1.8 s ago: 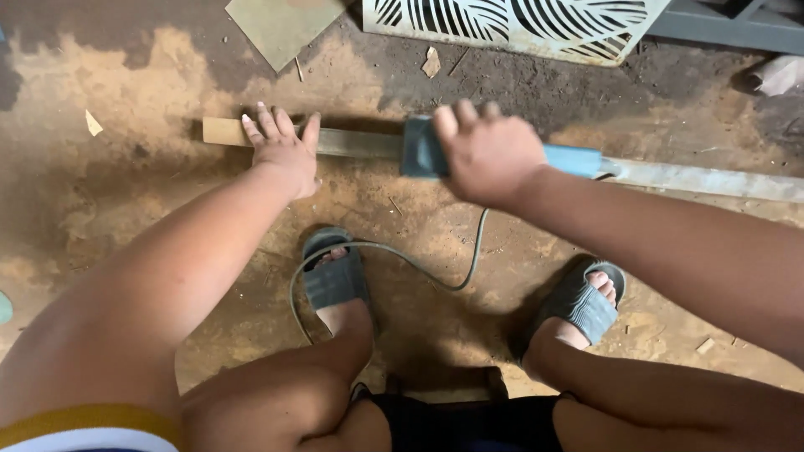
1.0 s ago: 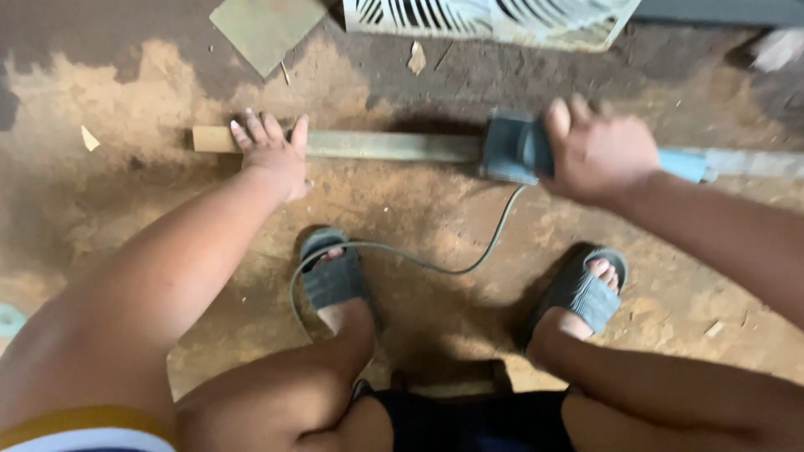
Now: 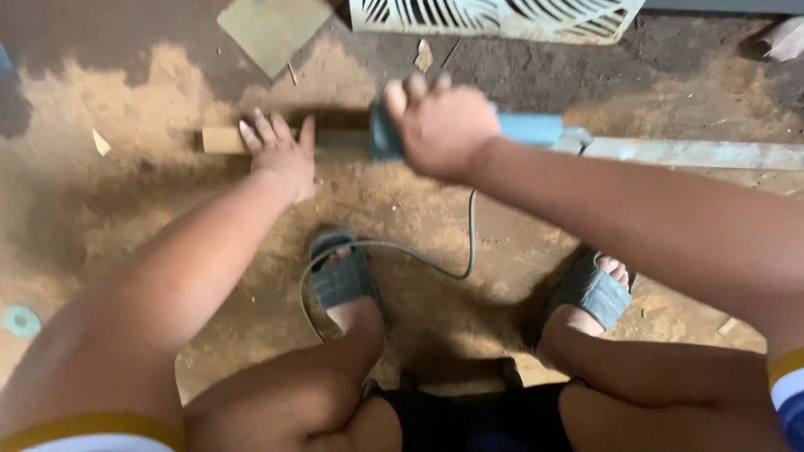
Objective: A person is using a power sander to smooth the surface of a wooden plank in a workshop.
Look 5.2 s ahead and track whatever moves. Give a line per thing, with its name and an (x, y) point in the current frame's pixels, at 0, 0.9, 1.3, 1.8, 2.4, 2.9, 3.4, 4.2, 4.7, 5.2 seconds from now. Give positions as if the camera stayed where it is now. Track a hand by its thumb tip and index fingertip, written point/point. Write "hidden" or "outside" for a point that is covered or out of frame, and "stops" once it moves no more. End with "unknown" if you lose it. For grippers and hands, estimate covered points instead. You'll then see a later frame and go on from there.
blue corded power sander: (450, 131) (559, 154) (619, 164) (678, 175) (683, 159) (681, 162) (716, 156) (677, 172) (705, 159) (705, 159)
long narrow plank: (502, 148) (506, 151) (515, 155) (548, 155) (549, 153) (546, 153) (546, 152) (537, 151) (534, 150) (545, 155)
left hand: (317, 183)/(306, 120) (318, 184)/(307, 120) (341, 182)/(344, 123) (396, 183)/(392, 115) (396, 185)/(393, 116) (395, 184)/(393, 116) (394, 185)/(398, 116) (392, 185)/(394, 116) stops
right hand: (409, 146)/(408, 108) (526, 185)/(543, 129) (584, 190)/(607, 129) (643, 188)/(673, 139) (640, 168)/(675, 120) (645, 179)/(669, 128) (686, 171)/(731, 121) (650, 184)/(684, 133) (677, 174)/(716, 124) (673, 169)/(713, 118)

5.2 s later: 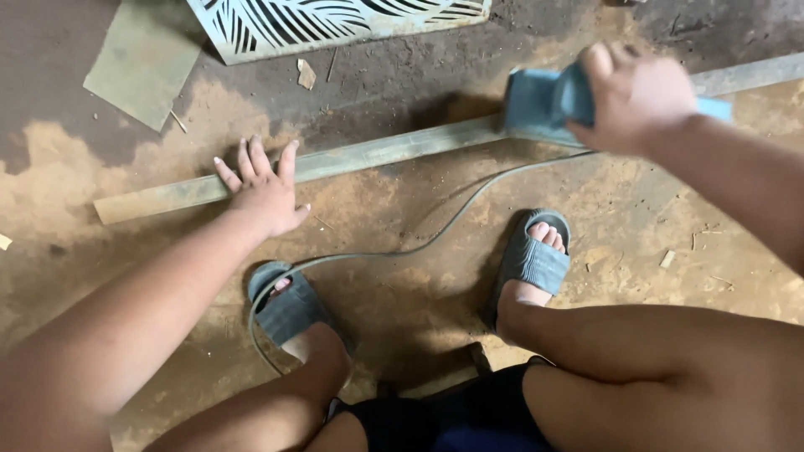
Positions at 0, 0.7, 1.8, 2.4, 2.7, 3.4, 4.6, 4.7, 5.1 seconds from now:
blue corded power sander: (593, 105) (522, 126) (622, 108) (591, 123) (597, 111) (564, 109) (491, 104) (478, 120) (454, 131)
long narrow plank: (452, 136) (443, 138) (451, 133) (461, 132) (459, 137) (394, 143) (377, 144) stops
left hand: (311, 205)/(292, 138) (310, 205)/(291, 137) (309, 195)/(291, 139) (323, 183)/(316, 152) (321, 193)/(313, 163) (196, 207)/(192, 179) (246, 186)/(239, 166) stops
right hand: (568, 122)/(590, 64) (485, 156)/(490, 102) (599, 117)/(636, 68) (564, 141)/(584, 85) (568, 125)/(588, 72) (530, 133)/(547, 75) (452, 128)/(465, 70) (441, 143)/(446, 86) (415, 154)/(411, 107)

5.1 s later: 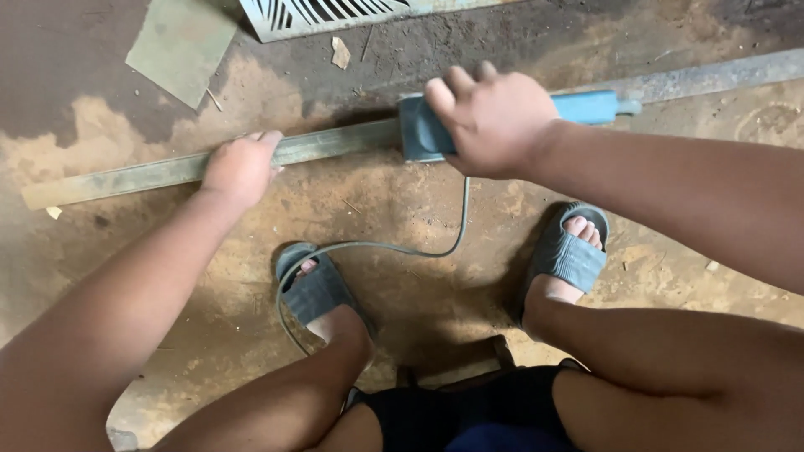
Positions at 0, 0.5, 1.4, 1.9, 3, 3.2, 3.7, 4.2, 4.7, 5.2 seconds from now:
blue corded power sander: (492, 119) (471, 111) (562, 92) (518, 109) (558, 70) (516, 115) (601, 104) (588, 101) (522, 120) (635, 104)
long narrow plank: (402, 132) (410, 131) (432, 125) (418, 130) (427, 125) (419, 129) (426, 127) (428, 128) (421, 129) (437, 125)
left hand: (273, 170)/(270, 153) (277, 169)/(273, 147) (276, 169)/(276, 140) stops
right hand: (450, 142)/(448, 93) (420, 141)/(420, 82) (520, 116)/(553, 45) (472, 130)/(486, 60) (512, 80)/(548, 16) (470, 130)/(483, 74) (564, 118)/(606, 61) (547, 113)/(589, 53) (469, 142)/(486, 84) (608, 102)/(663, 55)

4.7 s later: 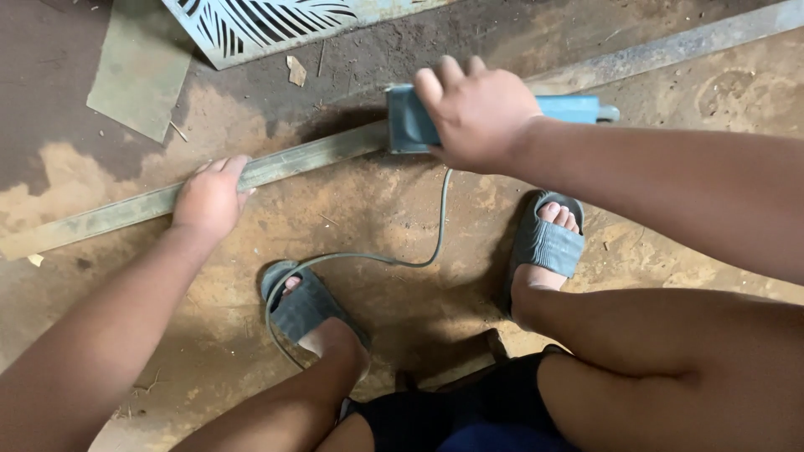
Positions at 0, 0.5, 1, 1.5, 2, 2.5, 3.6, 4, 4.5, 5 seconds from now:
blue corded power sander: (475, 116) (586, 87) (523, 91) (566, 91) (557, 77) (459, 111) (633, 67) (603, 72) (558, 91) (456, 104)
long narrow plank: (389, 134) (405, 128) (409, 127) (410, 125) (407, 128) (401, 131) (406, 130) (411, 127) (391, 139) (368, 143)
left hand: (250, 191)/(247, 162) (251, 190)/(247, 161) (248, 192)/(247, 162) (248, 192)/(247, 159) (248, 192)/(245, 159) (251, 190)/(248, 161) (316, 181)/(306, 155) (296, 181)/(301, 158) (178, 234)/(200, 194) (171, 224)/(191, 192)
right hand: (427, 143)/(435, 85) (560, 87)/(605, 36) (483, 111)/(513, 49) (529, 102)/(567, 45) (518, 84)/(550, 28) (407, 139)/(412, 76) (607, 51)/(664, 49) (572, 71)/(627, 10) (531, 102)/(565, 44) (417, 134)/(429, 75)

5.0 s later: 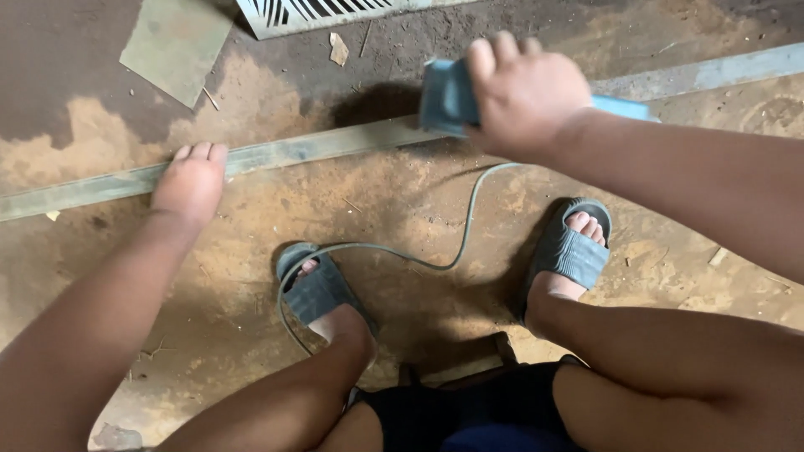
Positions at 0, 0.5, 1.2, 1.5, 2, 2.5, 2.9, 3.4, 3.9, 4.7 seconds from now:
blue corded power sander: (510, 102) (452, 120) (449, 103) (535, 107) (639, 96) (595, 105) (657, 84) (717, 95) (627, 102) (672, 97)
long narrow plank: (400, 132) (396, 136) (394, 139) (403, 132) (423, 129) (425, 128) (419, 129) (431, 126) stops
left hand: (195, 193)/(218, 163) (193, 197)/(219, 166) (201, 191)/(222, 166) (203, 190)/(220, 165) (218, 186)/(220, 165) stops
right hand: (466, 128)/(486, 69) (405, 135)/(403, 92) (407, 114)/(398, 67) (480, 127)/(505, 68) (612, 97)/(672, 49) (560, 116)/(603, 52) (632, 76)/(692, 62) (704, 54)/(757, 95) (582, 118)/(644, 51) (639, 71)/(701, 98)

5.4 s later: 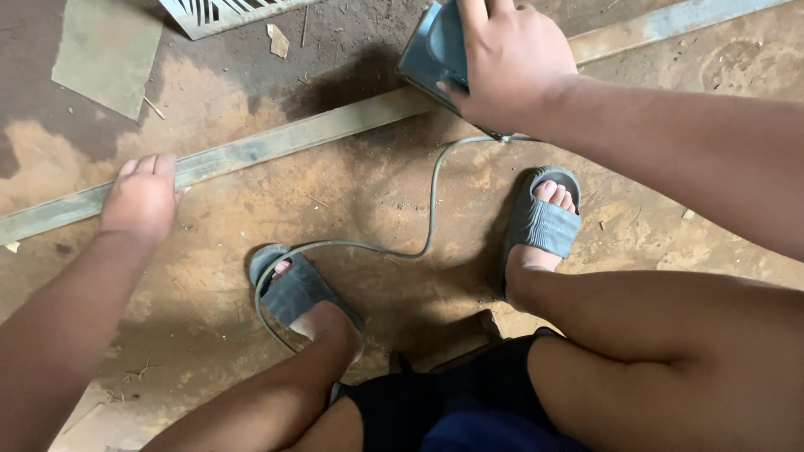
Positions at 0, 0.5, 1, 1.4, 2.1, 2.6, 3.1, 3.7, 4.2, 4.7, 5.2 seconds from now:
blue corded power sander: (477, 69) (514, 57) (548, 46) (522, 56) (615, 41) (506, 61) (539, 56) (657, 28) (531, 53) (444, 69) (528, 55)

